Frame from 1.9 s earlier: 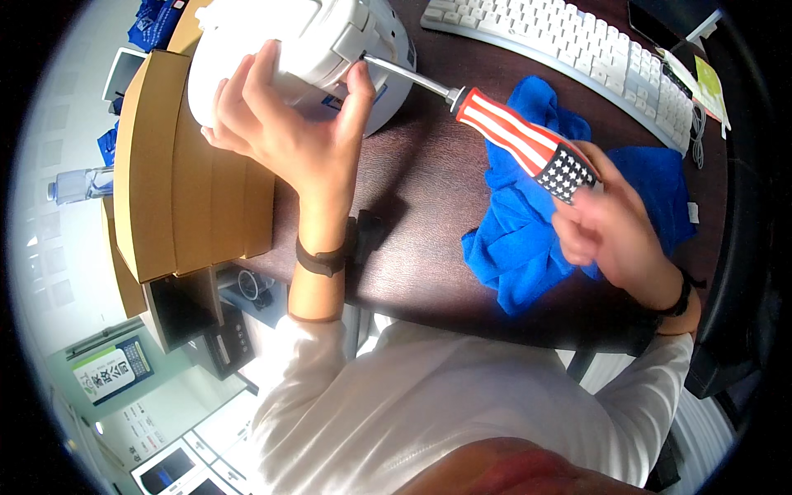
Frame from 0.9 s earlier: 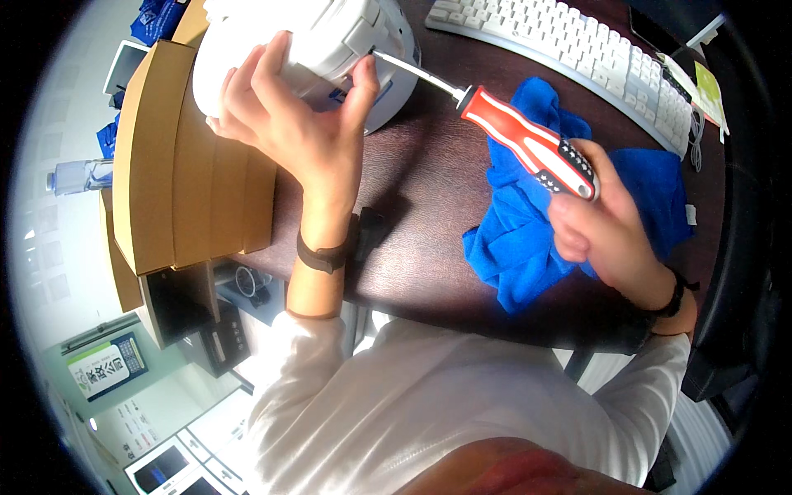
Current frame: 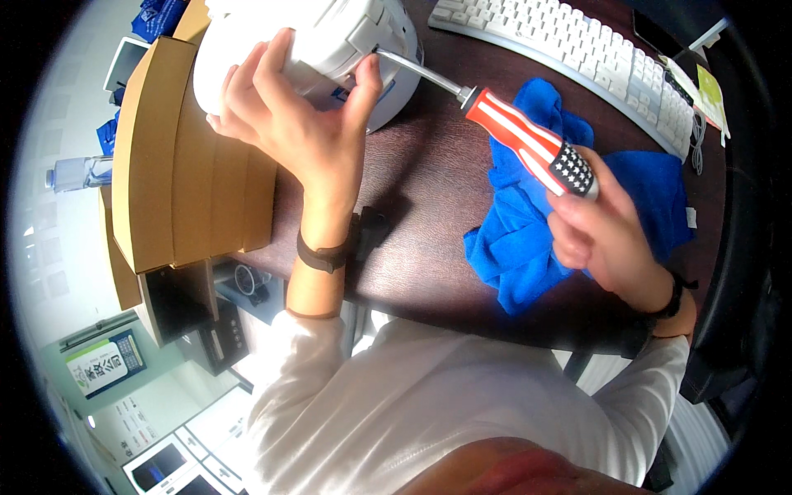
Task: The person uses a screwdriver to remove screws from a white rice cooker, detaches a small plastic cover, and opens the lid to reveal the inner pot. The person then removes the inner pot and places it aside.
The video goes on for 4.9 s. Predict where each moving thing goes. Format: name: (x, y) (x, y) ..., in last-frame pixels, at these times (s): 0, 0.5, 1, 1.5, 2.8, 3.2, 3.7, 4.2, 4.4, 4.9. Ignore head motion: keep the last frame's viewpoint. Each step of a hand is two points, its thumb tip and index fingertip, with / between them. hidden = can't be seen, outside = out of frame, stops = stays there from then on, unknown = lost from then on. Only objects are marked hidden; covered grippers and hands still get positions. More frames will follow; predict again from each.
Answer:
left hand: (375, 64)/(287, 35) (374, 64)/(287, 35) (411, 120)/(387, 115) (505, 120)/(531, 129) (483, 108)/(524, 122) (485, 103)/(521, 113) (486, 107)/(525, 104) (496, 117)/(527, 111) (495, 123)/(525, 121) (501, 118)/(524, 120)
right hand: (567, 172)/(547, 178) (572, 176)/(556, 186) (594, 139)/(558, 210) (588, 161)/(560, 169) (536, 196)/(563, 156) (558, 183)/(557, 156) (573, 174)/(553, 184) (569, 174)/(548, 175) (536, 186)/(564, 140) (541, 180)/(564, 137)

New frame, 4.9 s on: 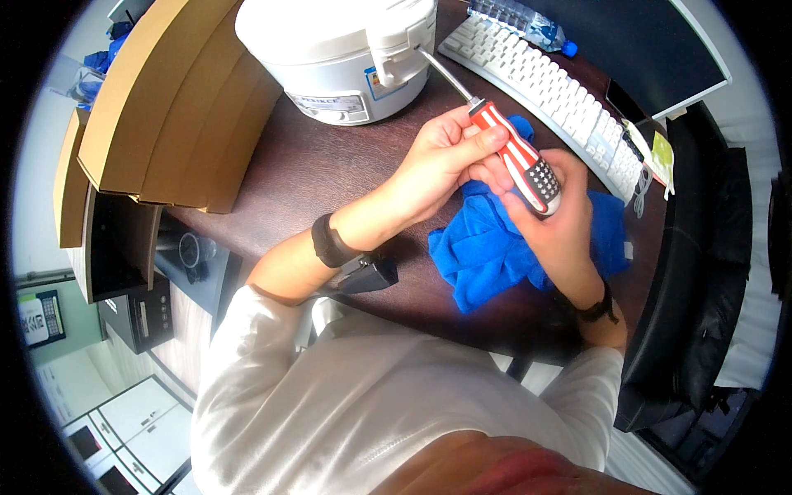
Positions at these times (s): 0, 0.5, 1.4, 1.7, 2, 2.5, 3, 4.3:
left hand: (498, 129)/(510, 137) (423, 59)/outside (401, 54)/outside stops
right hand: (513, 187)/(537, 157) (528, 168)/(509, 183) (558, 163)/(535, 177) (563, 152)/(527, 186) (552, 169)/(537, 182) (557, 159)/(531, 184) (557, 163)/(528, 180) (560, 153)/(521, 177)

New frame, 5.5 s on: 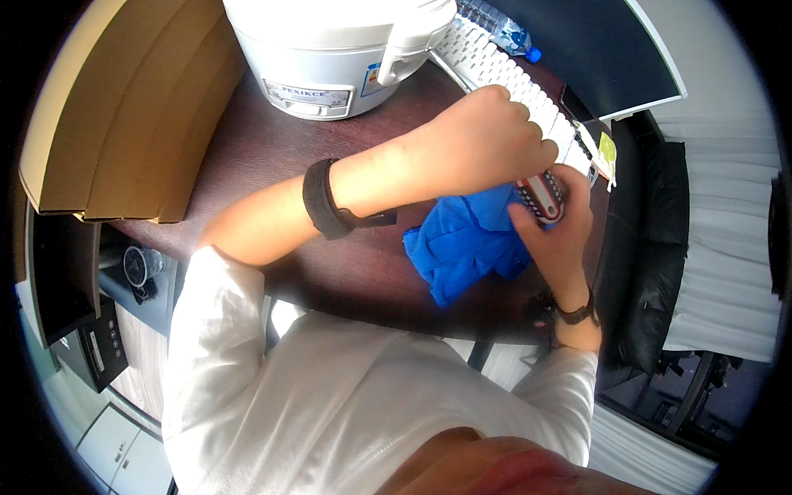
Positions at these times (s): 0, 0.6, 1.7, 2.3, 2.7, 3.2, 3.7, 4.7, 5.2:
American flag screwdriver: (520, 173) (527, 173) (526, 178) (527, 179) (524, 178) (525, 173) (498, 136) (490, 132) (486, 134)
left hand: (513, 162)/(519, 153) (529, 147)/(541, 137) (522, 150)/(524, 145) (520, 150)/(520, 143) (517, 148)/(518, 141) (507, 145)/(518, 134) (389, 51)/outside (409, 51)/outside (396, 50)/outside
right hand: (529, 185)/(537, 168) (522, 188)/(545, 164) (562, 172)/(516, 179) (558, 166)/(506, 192) (527, 189)/(522, 173) (522, 187)/(534, 164) (510, 191)/(539, 155) (522, 180)/(512, 172) (519, 183)/(510, 177)

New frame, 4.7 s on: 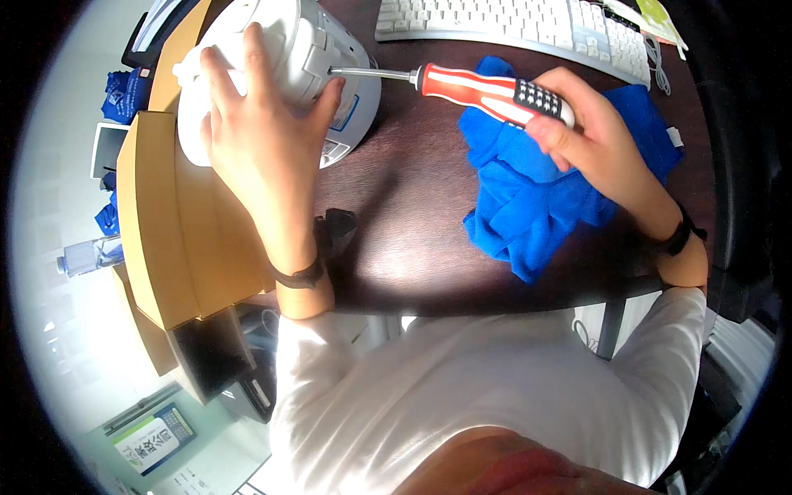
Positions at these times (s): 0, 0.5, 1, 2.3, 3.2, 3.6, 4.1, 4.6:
American flag screwdriver: (463, 88) (459, 94) (459, 99) (477, 74) (474, 84) (468, 96) (467, 85) (461, 85)
right hand: (528, 121)/(524, 112) (526, 126)/(524, 119) (514, 141)/(512, 106) (548, 80)/(536, 107) (531, 84)/(534, 117) (535, 98)/(527, 117) (541, 102)/(521, 97) (527, 121)/(517, 87)

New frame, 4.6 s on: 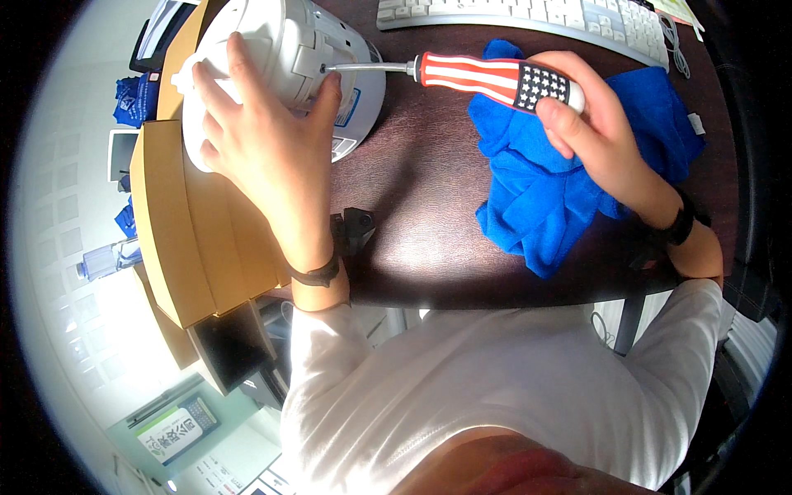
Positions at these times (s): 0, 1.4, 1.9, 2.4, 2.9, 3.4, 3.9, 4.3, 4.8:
American flag screwdriver: (463, 73) (464, 74) (468, 68) (483, 60) (494, 61) (506, 76) (485, 142) (460, 145) (460, 145)
small metal screw: hidden (328, 67) (336, 58) (350, 52) (306, 49) (362, 93) hidden hidden hidden
right hand: (535, 109)/(524, 72) (553, 61)/(582, 143) (557, 60)/(571, 129) (571, 57)/(581, 116) (607, 58)/(622, 139) (588, 51)/(603, 109) (515, 111)/(531, 102) (341, 128)/(359, 14) (324, 112)/(342, 25)

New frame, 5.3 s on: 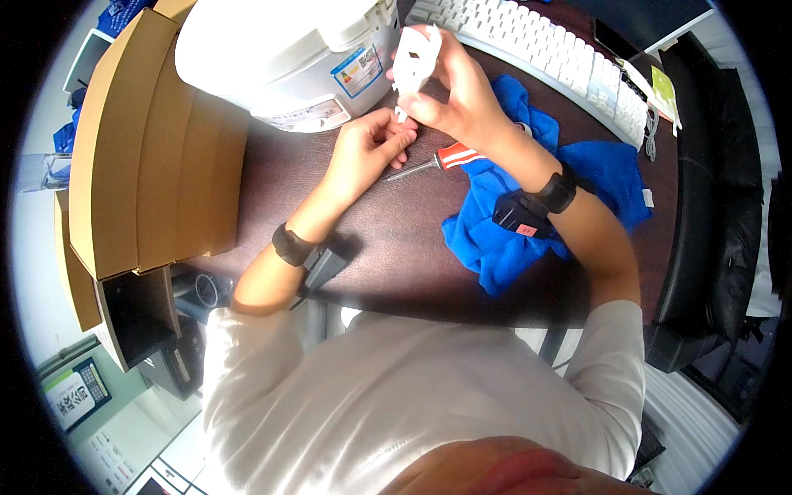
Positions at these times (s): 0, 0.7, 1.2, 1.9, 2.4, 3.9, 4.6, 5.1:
American flag screwdriver: (462, 152) (462, 152) (462, 152) (462, 152) (462, 152) (462, 152) (466, 155) (535, 133)
small white plastic cover: (416, 62) (431, 101) (427, 89) (420, 119) stops
small metal screw: hidden hidden hidden (385, 124) (384, 128) (371, 37) hidden hidden
left hand: (413, 135)/(413, 131) (408, 134)/(407, 129) (402, 129)/(400, 121) (370, 116)/(382, 134) (369, 118)/(380, 136) (399, 143)/(401, 146) (416, 159)/(401, 158) (336, 111)/(308, 118)
right hand: (397, 102)/(401, 37) (466, 106)/(395, 72) (407, 104)/(445, 73) (392, 132)/(397, 118) (392, 135)/(403, 126) (383, 33)/(369, 54) (493, 168)/(491, 131) (552, 161)/(569, 128)

